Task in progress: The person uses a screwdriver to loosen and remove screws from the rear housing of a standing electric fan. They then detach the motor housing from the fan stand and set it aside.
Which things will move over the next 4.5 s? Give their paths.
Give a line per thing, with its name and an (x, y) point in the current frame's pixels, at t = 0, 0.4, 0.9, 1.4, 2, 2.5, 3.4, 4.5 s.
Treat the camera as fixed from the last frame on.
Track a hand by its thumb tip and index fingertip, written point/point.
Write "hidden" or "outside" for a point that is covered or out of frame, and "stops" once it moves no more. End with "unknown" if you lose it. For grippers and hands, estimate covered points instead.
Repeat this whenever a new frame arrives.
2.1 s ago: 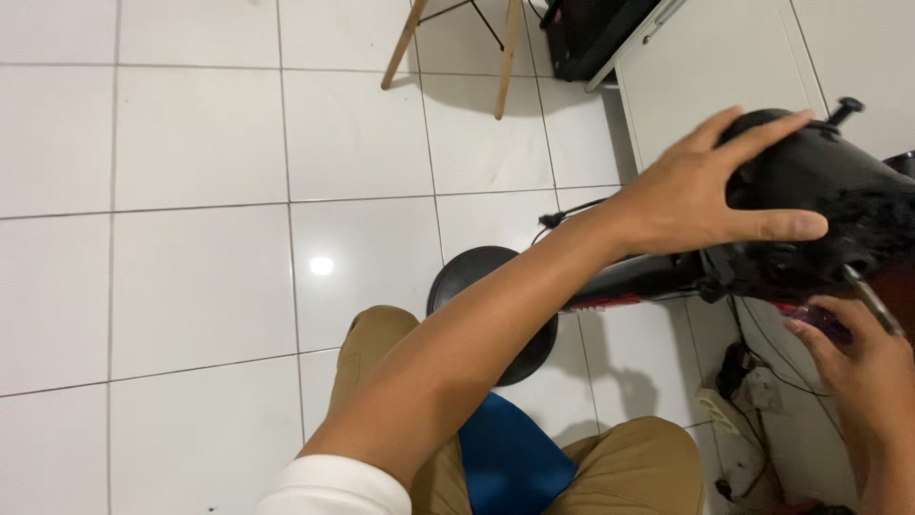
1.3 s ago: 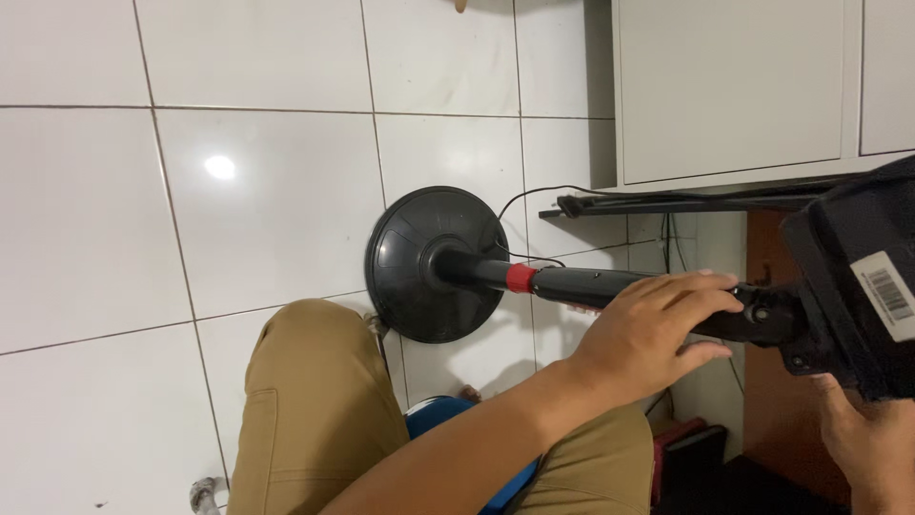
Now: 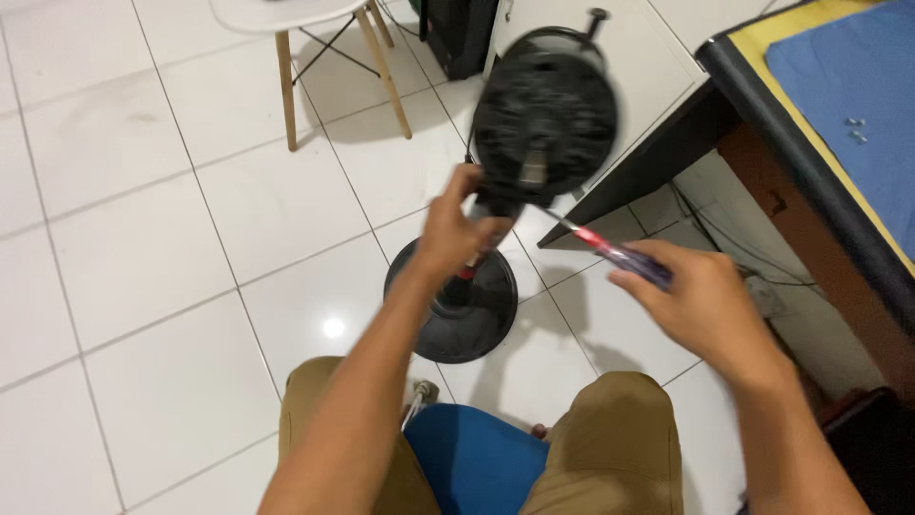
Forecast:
black standing fan: (515, 172) (476, 137) (462, 144) (449, 152) (441, 143) stops
screwdriver with red and purple handle: (600, 245) (567, 223) (560, 222) (559, 218) (560, 210) (562, 202) (562, 202) (573, 202)
left hand: (506, 224)/(487, 178) (479, 197)/(463, 153) (490, 191)/(454, 156) (471, 198)/(451, 165) stops
right hand: (616, 278)/(627, 255) (579, 248)/(582, 244) (572, 255)/(577, 228) (579, 237)/(578, 221) (570, 242)/(576, 213) (575, 225)/(578, 218) (589, 236)/(587, 217) (596, 231)/(596, 212)

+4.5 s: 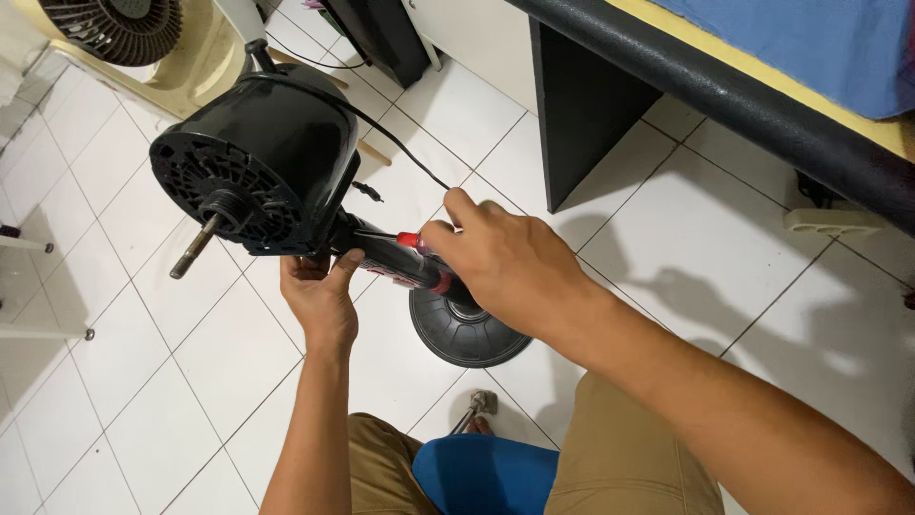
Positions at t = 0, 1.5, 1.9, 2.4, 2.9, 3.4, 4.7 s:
black standing fan: (303, 217) (308, 217) (304, 219) (322, 217) (339, 225) (338, 230) (328, 229)
screwdriver with red and purple handle: (417, 240) (426, 244) (426, 247) (435, 250) (442, 252) (441, 255) (451, 252)
left hand: (362, 251)/(326, 227) (365, 251)/(331, 229) (362, 255)/(332, 229) (360, 258)/(336, 236) (369, 263)/(349, 249) stops
right hand: (460, 258)/(452, 238) (455, 268)/(466, 242) (450, 262)/(472, 254) (464, 270)/(472, 242) (470, 278)/(481, 234) (467, 281)/(473, 248) (484, 270)/(494, 250)

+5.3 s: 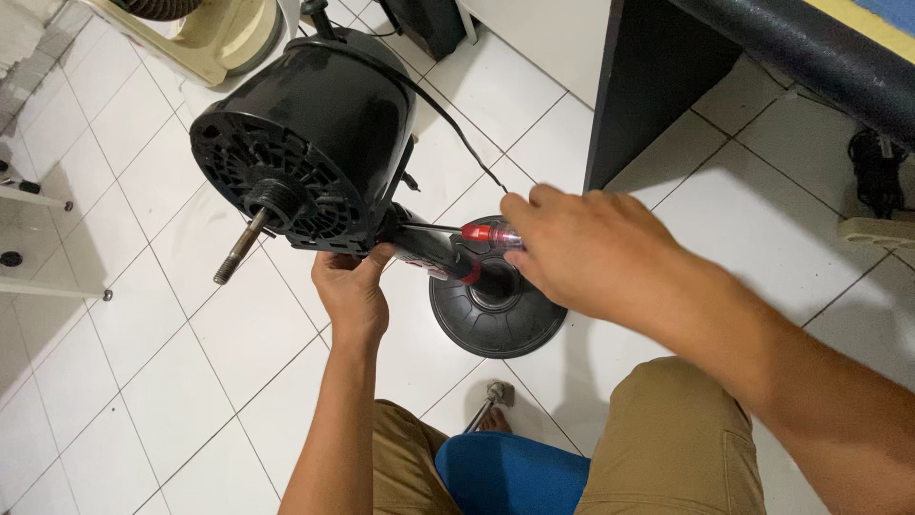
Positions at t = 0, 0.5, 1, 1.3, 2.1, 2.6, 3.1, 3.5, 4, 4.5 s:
black standing fan: (355, 209) (352, 210) (353, 209) (352, 209) (356, 208) (360, 205) (359, 205) (372, 204) stops
right hand: (514, 258)/(526, 227) (515, 263)/(523, 232) (514, 253)/(538, 248) (514, 263)/(530, 230) (520, 254)/(553, 252) (517, 248)/(556, 266) (517, 257)/(539, 239) (505, 243)/(541, 248) (519, 266)/(533, 238) (526, 247)/(525, 227)

